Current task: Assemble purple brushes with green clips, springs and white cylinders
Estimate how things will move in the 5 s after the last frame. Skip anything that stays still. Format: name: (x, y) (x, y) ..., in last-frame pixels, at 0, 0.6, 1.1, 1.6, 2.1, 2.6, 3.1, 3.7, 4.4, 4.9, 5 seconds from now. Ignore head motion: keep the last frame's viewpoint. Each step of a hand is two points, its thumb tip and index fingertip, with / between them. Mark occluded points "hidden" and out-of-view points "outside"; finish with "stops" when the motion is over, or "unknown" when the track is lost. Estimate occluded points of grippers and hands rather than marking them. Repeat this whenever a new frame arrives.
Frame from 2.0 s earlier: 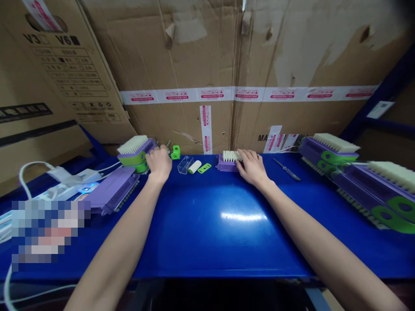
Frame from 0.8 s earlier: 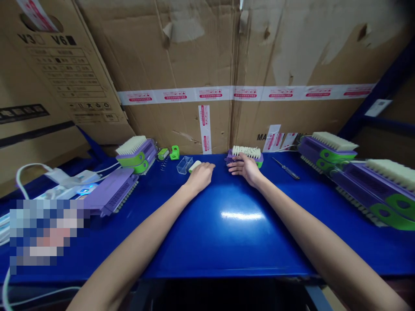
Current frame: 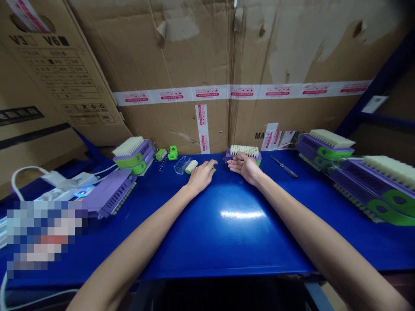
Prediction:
metal coil spring: hidden (213, 169) (222, 166) (231, 163) (231, 163) (231, 163) (232, 164) (230, 166) stops
flat green clip plate: hidden (215, 177) (213, 175) (215, 169) (215, 170) (216, 170) (215, 169) (215, 170) (216, 171) stops
left hand: (214, 170)/(217, 165) (223, 169)/(220, 169) (221, 166)/(218, 166) (215, 164)/(217, 160) (215, 167)/(218, 159) (215, 167)/(217, 161) (215, 168)/(216, 159) (215, 169)/(216, 161) (217, 169)/(219, 160) (218, 173)/(221, 161) (218, 174)/(221, 161)
right hand: (237, 151)/(234, 158) (224, 159)/(226, 161) (223, 164)/(227, 160) (219, 168)/(223, 165) (218, 166)/(220, 163) (218, 168)/(219, 164) (218, 169)/(218, 164) (217, 170)/(216, 164) (217, 170)/(216, 166) stops

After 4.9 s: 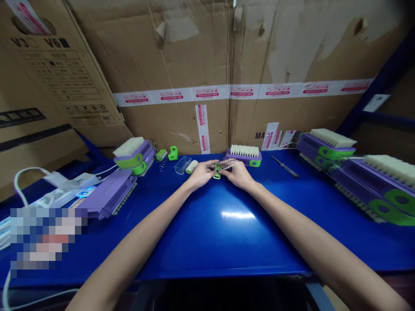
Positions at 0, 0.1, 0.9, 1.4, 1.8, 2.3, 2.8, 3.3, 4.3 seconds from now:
metal coil spring: (228, 165) (228, 164) (225, 172) (223, 167) (224, 168) (234, 167) (234, 162) (229, 161) (215, 160)
flat green clip plate: (217, 172) (218, 172) (217, 173) (216, 170) (215, 164) (215, 161) (216, 166) (216, 166) (198, 158)
left hand: (219, 173)/(221, 161) (218, 174)/(221, 161) (220, 174)/(224, 162) (220, 176)/(221, 161) (217, 174)/(218, 159) (219, 172)/(217, 158) (217, 172)/(219, 159) (217, 160)/(216, 156) (201, 157)/(198, 155)
right hand: (219, 171)/(216, 168) (219, 171)/(217, 169) (220, 171)/(218, 168) (221, 173)/(216, 164) (217, 171)/(216, 165) (219, 166)/(220, 162) (216, 161)/(221, 164) (220, 161)/(224, 154) (239, 167)/(249, 153)

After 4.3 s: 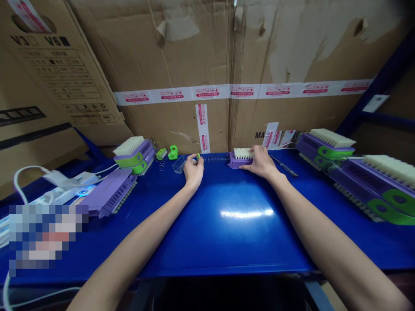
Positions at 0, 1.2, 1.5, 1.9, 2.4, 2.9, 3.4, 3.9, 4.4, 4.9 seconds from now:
purple brush with green end: (246, 159) (231, 160) (232, 160) (232, 160) (233, 159) (239, 160) (238, 160) (238, 160) (229, 162) (230, 163)
flat green clip plate: (198, 158) (211, 161) (211, 161) (214, 159) hidden hidden hidden hidden hidden hidden
white cylinder in green holder: (190, 167) (190, 167) (190, 167) (190, 167) (190, 167) (196, 164) (201, 161) (206, 158) (207, 163) (209, 163)
left hand: (201, 156)/(197, 155) (215, 160)/(210, 157) (214, 161)/(210, 159) (215, 161)/(214, 160) (210, 162)/(212, 160) (203, 164)/(201, 163) (201, 165)/(200, 164) (207, 163)/(207, 153) (206, 157)/(207, 155) (215, 163)/(211, 154)
right hand: (239, 167)/(249, 153) (226, 170)/(233, 151) (226, 169)/(234, 150) (225, 168)/(234, 150) (226, 166)/(235, 148) (231, 165)/(240, 149) (233, 166)/(237, 149) (232, 167)/(237, 145) (226, 172)/(225, 150) (227, 171)/(229, 150)

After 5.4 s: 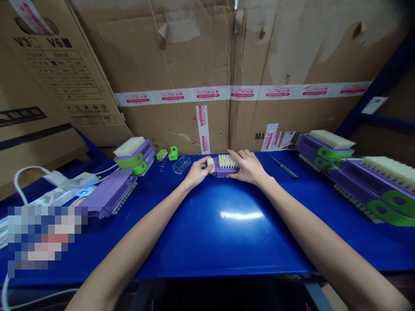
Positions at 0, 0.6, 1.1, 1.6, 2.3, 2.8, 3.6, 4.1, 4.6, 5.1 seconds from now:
white cylinder in green holder: (210, 164) (211, 165) (210, 166) (210, 165) (211, 166) (212, 166) (212, 165) (212, 166) (215, 155) (216, 157)
left hand: (214, 166)/(213, 156) (219, 177)/(213, 159) (218, 178)/(212, 161) (218, 177)/(213, 158) (219, 177)/(214, 158) (218, 177)/(214, 159) (217, 176)/(214, 159) (217, 177)/(214, 156) (214, 168)/(210, 145) (193, 158)/(190, 153)
right hand: (228, 175)/(229, 150) (229, 175)/(228, 152) (227, 174)/(227, 153) (228, 173)/(227, 153) (228, 173)/(228, 151) (227, 174)/(230, 147) (226, 172)/(229, 148) (226, 173)/(229, 149) (228, 165)/(235, 143) (229, 166)/(235, 144)

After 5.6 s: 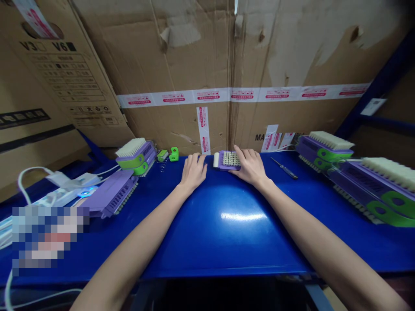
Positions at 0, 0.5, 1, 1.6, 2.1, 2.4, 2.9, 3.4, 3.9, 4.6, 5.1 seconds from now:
purple brush with green end: (233, 161) (231, 163) (230, 164) (229, 164) (228, 164) (227, 164) (227, 164) (226, 164) (225, 166) (226, 170) (225, 167)
white cylinder in green holder: (216, 160) (213, 163) (211, 164) (210, 164) (209, 162) (208, 161) (208, 162) (209, 161) (207, 159) (206, 156) (205, 154)
clear plastic cover: (194, 162) (200, 161) (207, 158) (206, 159) (207, 161) (207, 161) (208, 162) (208, 161) (206, 159) (206, 156) (205, 155)
left hand: (204, 164)/(205, 155) (203, 162)/(199, 155) (210, 160)/(205, 156) (210, 161)/(206, 152) (214, 164)/(206, 151) (221, 176)/(206, 150) (218, 174)/(205, 150) (218, 174)/(207, 150) (221, 171)/(208, 147) (224, 171)/(207, 151) (219, 168)/(205, 149)
right hand: (229, 167)/(235, 146) (228, 171)/(231, 148) (226, 172)/(229, 149) (225, 172)/(229, 150) (222, 172)/(229, 148) (222, 173)/(229, 149) (220, 174)/(227, 150) (221, 174)/(227, 151) (221, 171)/(227, 150) (222, 162)/(220, 166) (225, 160)/(225, 158)

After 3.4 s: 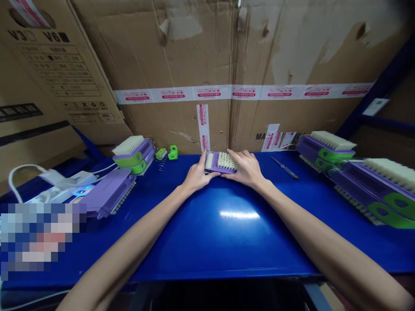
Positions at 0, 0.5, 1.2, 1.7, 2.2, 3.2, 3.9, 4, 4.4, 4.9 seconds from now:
white cylinder in green holder: (209, 161) (207, 158) (206, 155) (206, 153) (213, 139) hidden (222, 151) (222, 151) (222, 151) (226, 150)
clear plastic cover: (209, 161) (207, 158) (206, 155) (205, 154) (212, 139) hidden hidden hidden hidden hidden
purple brush body without green end: (108, 192) (108, 192) (108, 192) (108, 192) (108, 192) (108, 192) (108, 192) (108, 192) (128, 195) (189, 165)
left hand: (219, 173)/(208, 149) (221, 171)/(208, 146) (224, 171)/(208, 150) (219, 167)/(205, 148) (226, 178)/(207, 146) (230, 183)/(221, 156) (189, 160)/(178, 153) (166, 165)/(154, 160) (135, 204)/(130, 192) (195, 174)/(190, 165)
right hand: (222, 174)/(228, 150) (222, 171)/(228, 149) (223, 161)/(220, 165) (226, 160)/(226, 158) (227, 153)/(229, 150) (228, 159)/(225, 158) (229, 158)/(231, 151) (229, 158)/(231, 151) (231, 159)/(232, 151) (236, 158)/(235, 152)

